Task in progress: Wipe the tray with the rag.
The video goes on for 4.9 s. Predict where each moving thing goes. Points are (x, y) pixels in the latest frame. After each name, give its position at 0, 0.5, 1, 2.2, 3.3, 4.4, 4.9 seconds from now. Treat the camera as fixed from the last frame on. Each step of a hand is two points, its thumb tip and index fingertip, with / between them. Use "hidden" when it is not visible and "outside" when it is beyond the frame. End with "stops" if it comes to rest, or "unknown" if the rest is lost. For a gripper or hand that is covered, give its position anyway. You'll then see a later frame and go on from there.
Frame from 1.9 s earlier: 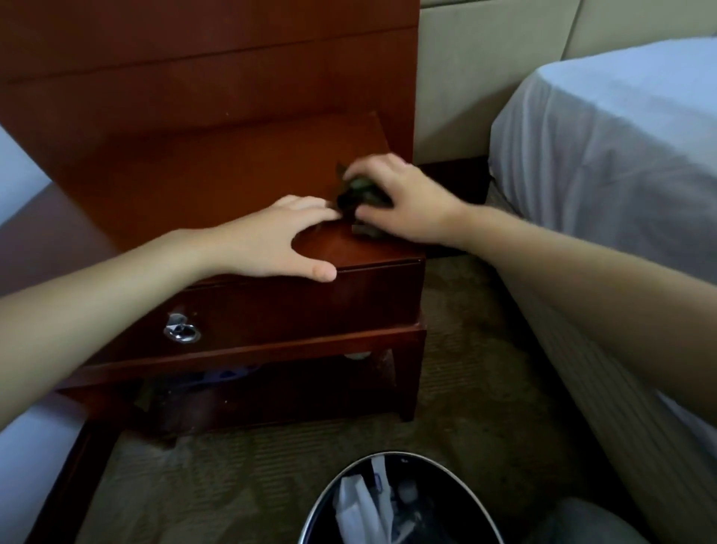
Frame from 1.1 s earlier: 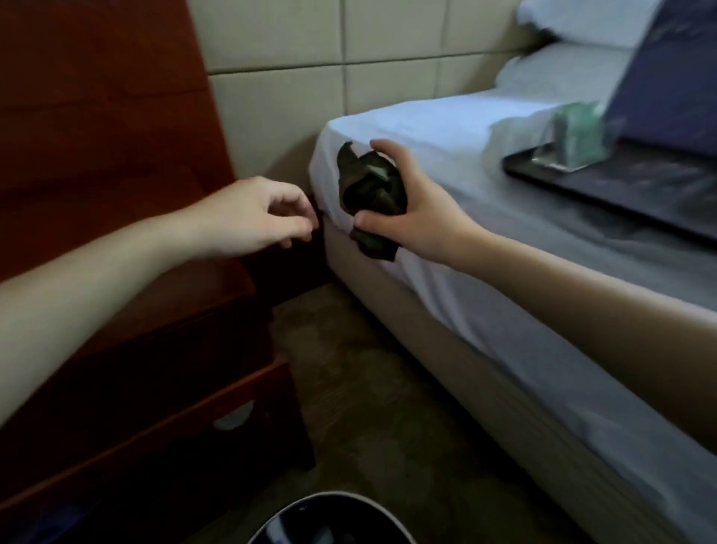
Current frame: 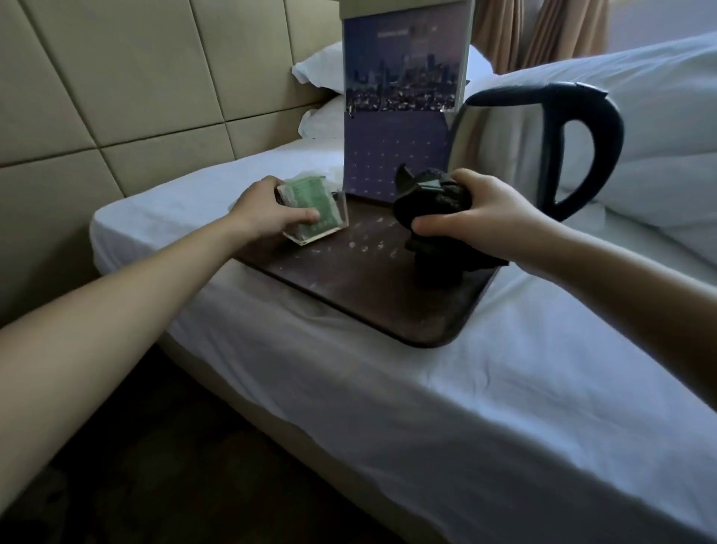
dark green rag: (435, 215) (474, 218) (484, 227) (229, 280) (51, 469) outside outside
brown rectangular tray: (364, 267) (364, 267) (364, 267) (119, 280) outside outside outside
clear holder with green packets: (311, 209) (342, 187) (404, 191) (404, 191) hidden hidden hidden
left hand: (319, 212)/(291, 191) (345, 193)/(318, 167) (348, 190)/(354, 165) outside outside outside outside
right hand: (407, 217)/(423, 195) (442, 194)/(445, 199) (447, 204)/(455, 213) (203, 289)/(216, 227) (16, 502)/(38, 429) outside outside

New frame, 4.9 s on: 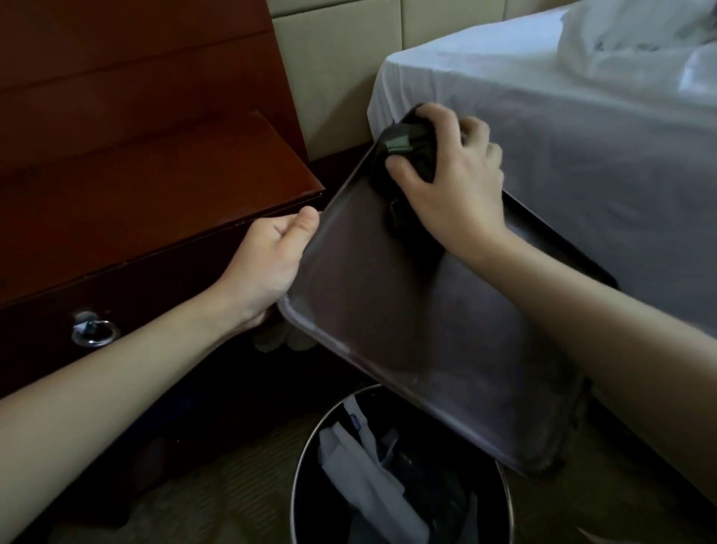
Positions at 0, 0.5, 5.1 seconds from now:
dark green rag: (406, 163) (363, 187) hidden
brown rectangular tray: (443, 297) (454, 289) hidden
left hand: (312, 202)/(345, 223) (329, 186)/(370, 209) unknown
right hand: (392, 154)/(416, 108) (360, 195)/(362, 168) unknown

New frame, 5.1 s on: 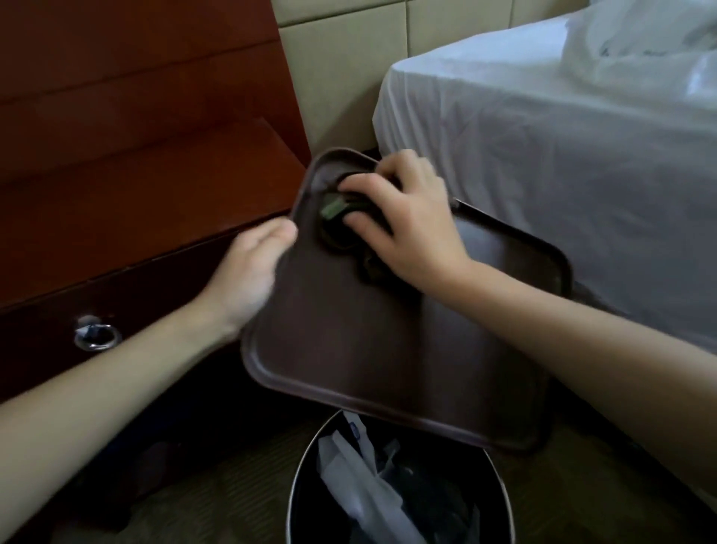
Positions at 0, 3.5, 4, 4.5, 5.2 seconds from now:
dark green rag: hidden (458, 204) (450, 229) (390, 178) (350, 177)
brown rectangular tray: hidden (342, 236) (254, 190) (213, 194) (161, 198)

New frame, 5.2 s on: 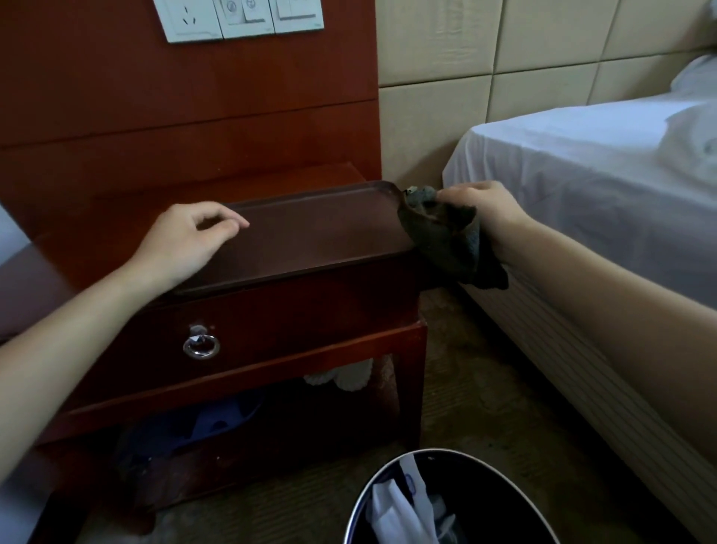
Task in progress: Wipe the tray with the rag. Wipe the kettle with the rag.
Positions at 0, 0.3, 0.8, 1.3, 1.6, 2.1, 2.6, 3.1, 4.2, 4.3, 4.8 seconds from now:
dark green rag: (448, 236) (552, 244) outside hidden outside hidden hidden outside (671, 228) (697, 192) (614, 114)
steel electric kettle with black handle: hidden hidden outside outside outside outside outside outside (621, 90) (616, 99) (709, 182)
left hand: (241, 223)/(253, 234) (446, 221)/(464, 231) outside outside outside outside outside outside (566, 86)/(571, 103) (558, 101)/(547, 123) (612, 123)/(526, 190)
right hand: (439, 195)/(430, 203) (529, 185)/(540, 205) outside outside outside unknown

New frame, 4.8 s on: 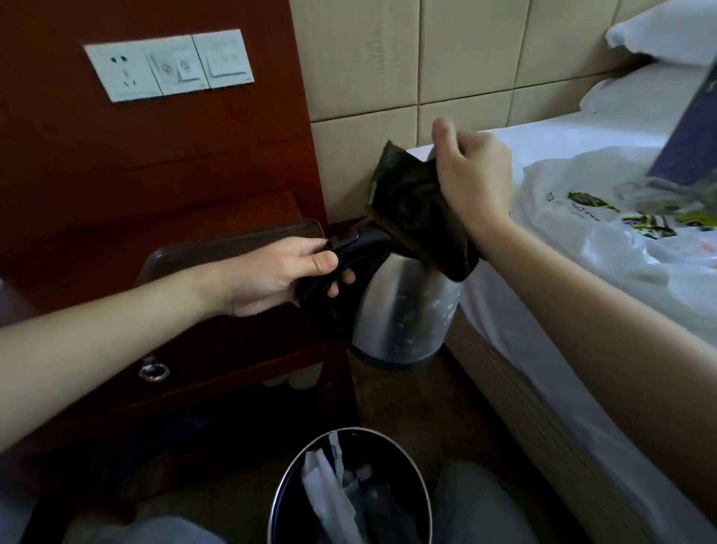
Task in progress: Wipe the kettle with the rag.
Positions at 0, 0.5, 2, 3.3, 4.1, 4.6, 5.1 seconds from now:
dark green rag: (419, 211) (502, 197) (438, 271) (424, 245) (435, 302) (473, 252) (444, 241)
steel electric kettle with black handle: (403, 294) (425, 311) (429, 358) (439, 299) (443, 262) (441, 284) (449, 290)
left hand: (347, 266)/(358, 268) (364, 298)/(370, 295) (401, 295)/(388, 311) (391, 214)/(418, 242) (358, 186)/(419, 233) (378, 224)/(372, 258) (397, 227)/(397, 254)
right hand: (439, 123)/(439, 169) (482, 191)/(487, 173) (447, 276)/(434, 256) (423, 257)/(424, 227) (432, 291)/(427, 270) (450, 267)/(484, 217) (425, 244)/(438, 193)

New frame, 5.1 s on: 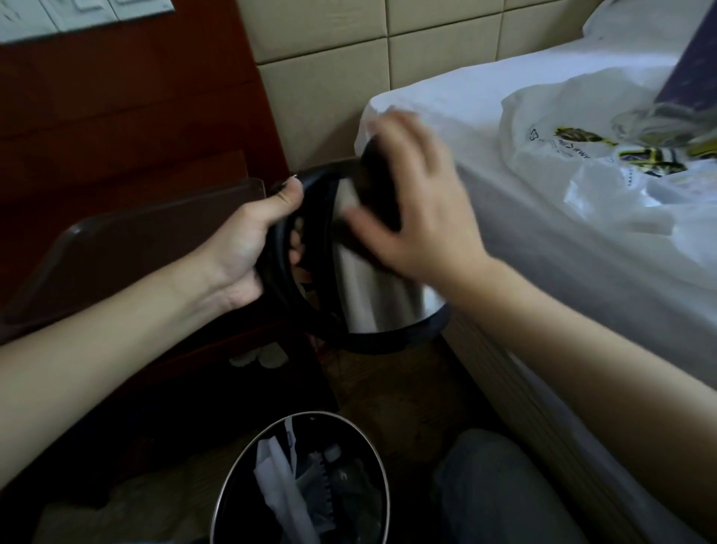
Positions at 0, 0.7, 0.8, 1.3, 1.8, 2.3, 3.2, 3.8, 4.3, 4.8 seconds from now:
dark green rag: (376, 191) (444, 260) (452, 255) (437, 261) (432, 277) (410, 281) (460, 303) (424, 309) (419, 300) (471, 258)
steel electric kettle with black handle: (375, 256) (356, 240) (359, 243) (357, 271) (347, 247) (363, 235) (365, 192) (346, 205) (338, 220) (330, 235)
left hand: (312, 176)/(319, 213) (259, 173)/(263, 222) (244, 184)/(256, 229) (267, 182)/(269, 217) (262, 175)/(261, 202) (303, 156)/(301, 182) (273, 134)/(303, 142) (260, 95)/(314, 146) (255, 139)/(292, 188) (258, 160)/(261, 182)
right hand: (349, 197)/(365, 125) (443, 245)/(451, 219) (454, 222)/(457, 212) (430, 215)/(435, 198) (421, 244)/(424, 229) (399, 267)/(426, 233) (462, 236)/(422, 268) (401, 283)/(408, 242) (385, 302)/(400, 252) (444, 234)/(487, 202)

